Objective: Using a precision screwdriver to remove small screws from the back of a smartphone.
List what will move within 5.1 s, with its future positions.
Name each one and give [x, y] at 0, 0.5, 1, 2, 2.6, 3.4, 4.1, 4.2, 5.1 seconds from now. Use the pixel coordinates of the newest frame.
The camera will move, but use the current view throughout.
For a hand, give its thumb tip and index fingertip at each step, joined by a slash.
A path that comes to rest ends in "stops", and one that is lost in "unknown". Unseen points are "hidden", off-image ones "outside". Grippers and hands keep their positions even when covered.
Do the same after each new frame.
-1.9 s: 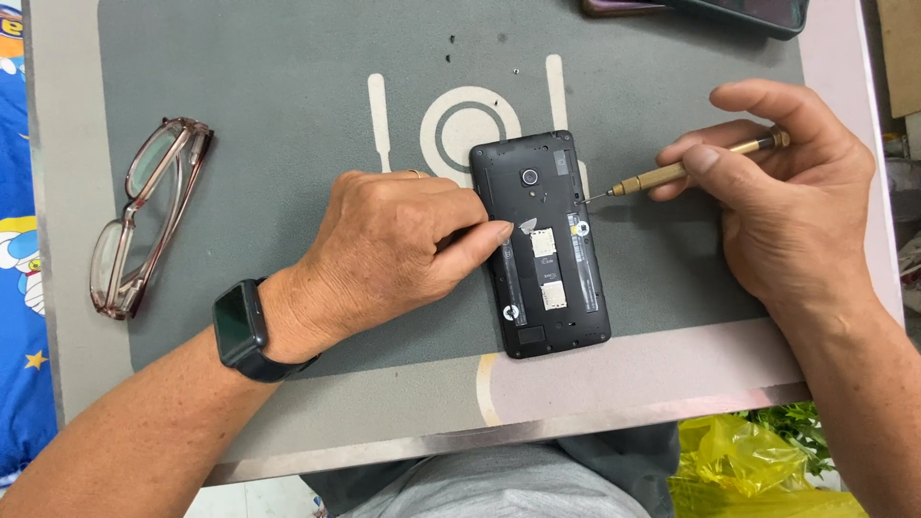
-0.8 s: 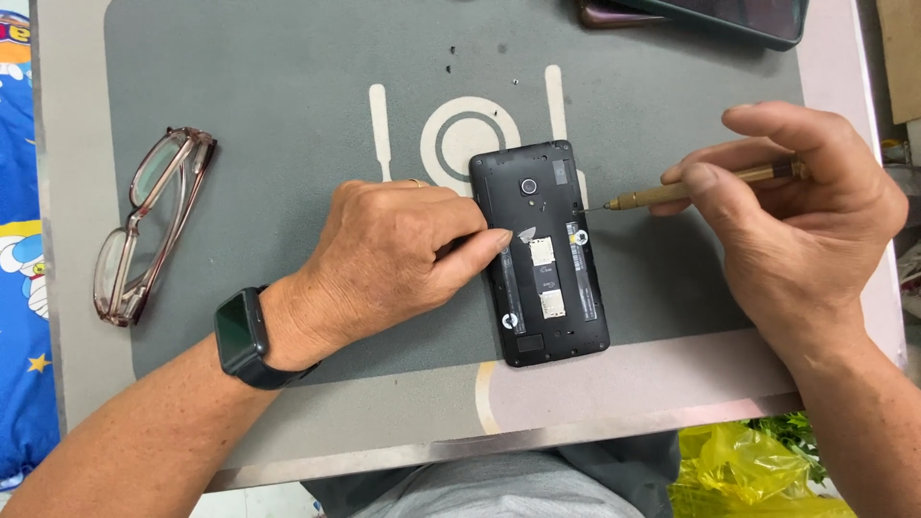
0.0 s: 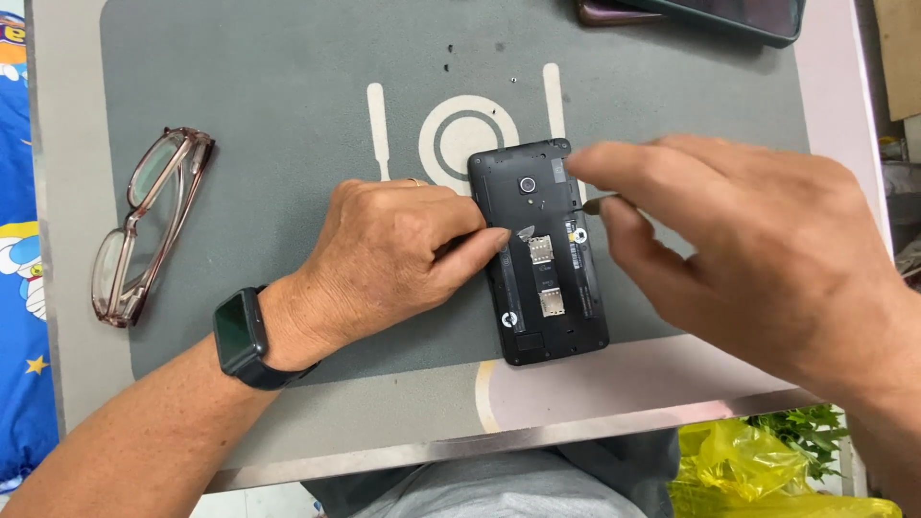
gold precision screwdriver: [610, 203] [631, 190] [627, 182] [600, 200] [667, 187] [643, 183] [618, 194] [625, 192] hidden
left hand: [497, 224]/[446, 248] [497, 229]/[446, 247] [501, 230]/[443, 251] [507, 236]/[493, 224] [529, 250]/[512, 217] [530, 241]/[524, 214] [532, 238]/[528, 213] [532, 238]/[527, 213] [526, 232]/[552, 223]
right hand: [636, 189]/[584, 168] [613, 189]/[589, 162] [585, 168]/[582, 146] [612, 147]/[585, 145] [622, 168]/[627, 147] [672, 173]/[596, 144] [666, 134]/[598, 135] [684, 156]/[592, 141] [612, 165]/[586, 164]

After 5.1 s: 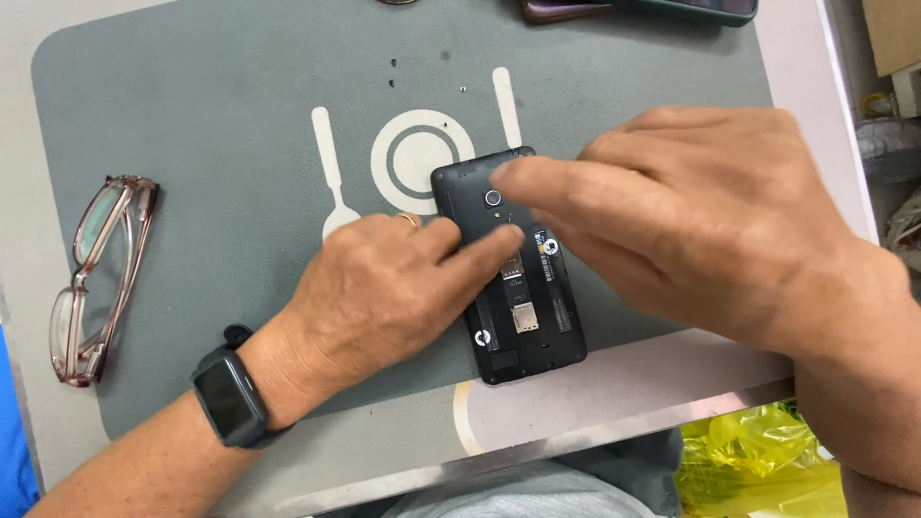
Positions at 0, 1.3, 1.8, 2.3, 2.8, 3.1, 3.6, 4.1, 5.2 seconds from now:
gold precision screwdriver: hidden hidden [559, 211] [547, 214] [575, 201] [587, 195] [560, 217] [577, 206] [559, 217]
left hand: [481, 248]/[506, 237] [464, 269]/[515, 225] [475, 263]/[516, 231] [477, 257]/[499, 247] [470, 263]/[505, 238] [474, 262]/[515, 229] [492, 256]/[519, 228] [478, 265]/[516, 230] [484, 266]/[511, 235]
right hand: [547, 180]/[520, 181] [554, 143]/[524, 167] [597, 173]/[513, 166] [565, 192]/[526, 168] [555, 191]/[523, 156] [546, 182]/[550, 152] [601, 197]/[516, 189] [583, 184]/[538, 151] [601, 183]/[532, 185]

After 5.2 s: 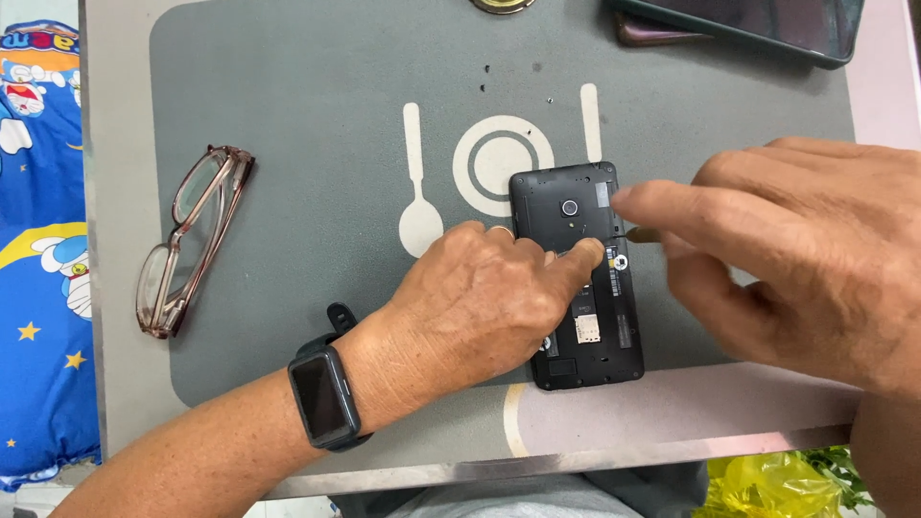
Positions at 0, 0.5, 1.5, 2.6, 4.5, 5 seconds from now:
gold precision screwdriver: [648, 235] [646, 232] [657, 229] [676, 217] hidden hidden
left hand: [550, 273]/[581, 247] [547, 270]/[588, 241] [545, 273]/[590, 238] [402, 253]/[453, 259] [412, 223]/[452, 225] [455, 247]/[443, 253]
right hand: [695, 206]/[626, 200] [661, 193]/[650, 178] [693, 214]/[618, 188] [655, 213]/[636, 163] unknown

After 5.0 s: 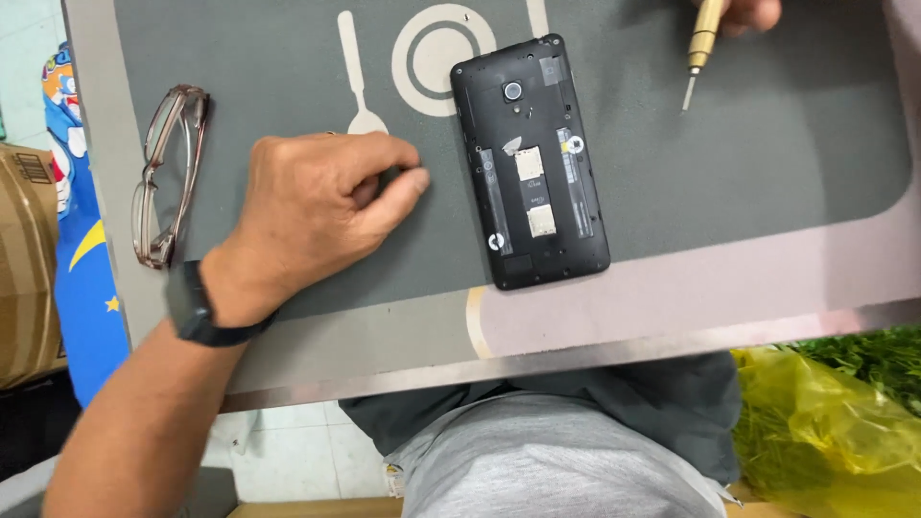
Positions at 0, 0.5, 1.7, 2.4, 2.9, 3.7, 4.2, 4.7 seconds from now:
gold precision screwdriver: hidden [726, 23] outside outside outside outside outside [590, 111]
tiny black screw: outside outside outside outside outside outside outside [504, 185]
left hand: [412, 172]/[400, 179] [444, 215]/[395, 199] [426, 191]/[357, 210] [421, 195]/[355, 211] stops

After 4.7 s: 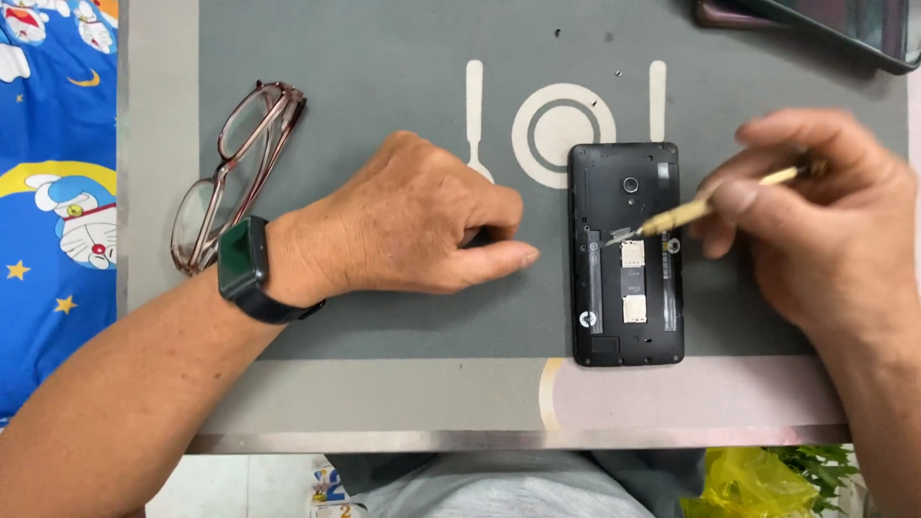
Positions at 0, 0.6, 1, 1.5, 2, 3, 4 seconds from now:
gold precision screwdriver: [708, 204] [698, 218] [697, 219] [692, 220] [697, 220] [693, 220] [707, 213]
tiny black screw: [600, 246] [589, 248] [590, 247] [583, 248] [581, 250] [583, 248] [593, 245]
right hand: [721, 192]/[753, 132] [707, 208]/[744, 158] [701, 213]/[736, 164] [690, 213]/[721, 166] [687, 213]/[719, 167] [688, 199]/[718, 168] [717, 174]/[739, 158]

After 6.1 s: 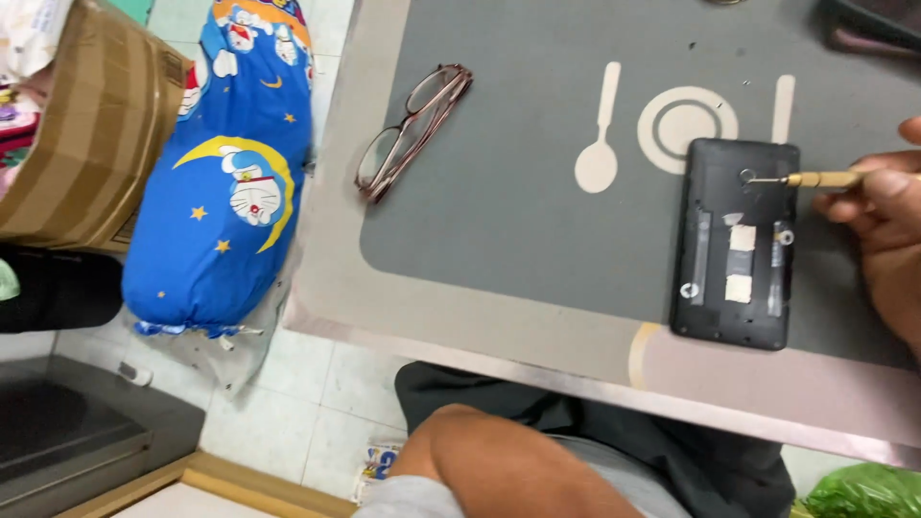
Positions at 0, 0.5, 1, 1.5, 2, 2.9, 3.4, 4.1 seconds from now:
gold precision screwdriver: [849, 178] [834, 173] [812, 213] [800, 232] [797, 234] [798, 238] stops
tiny black screw: [747, 181] [736, 179] [697, 228] [680, 247] stops
right hand: [871, 184]/[899, 129] [867, 172]/[879, 125] [832, 218]/[864, 157] [810, 223]/[843, 182] [800, 227]/[835, 190] [799, 233]/[832, 193] [802, 224]/[837, 193] [814, 213]/[842, 191]

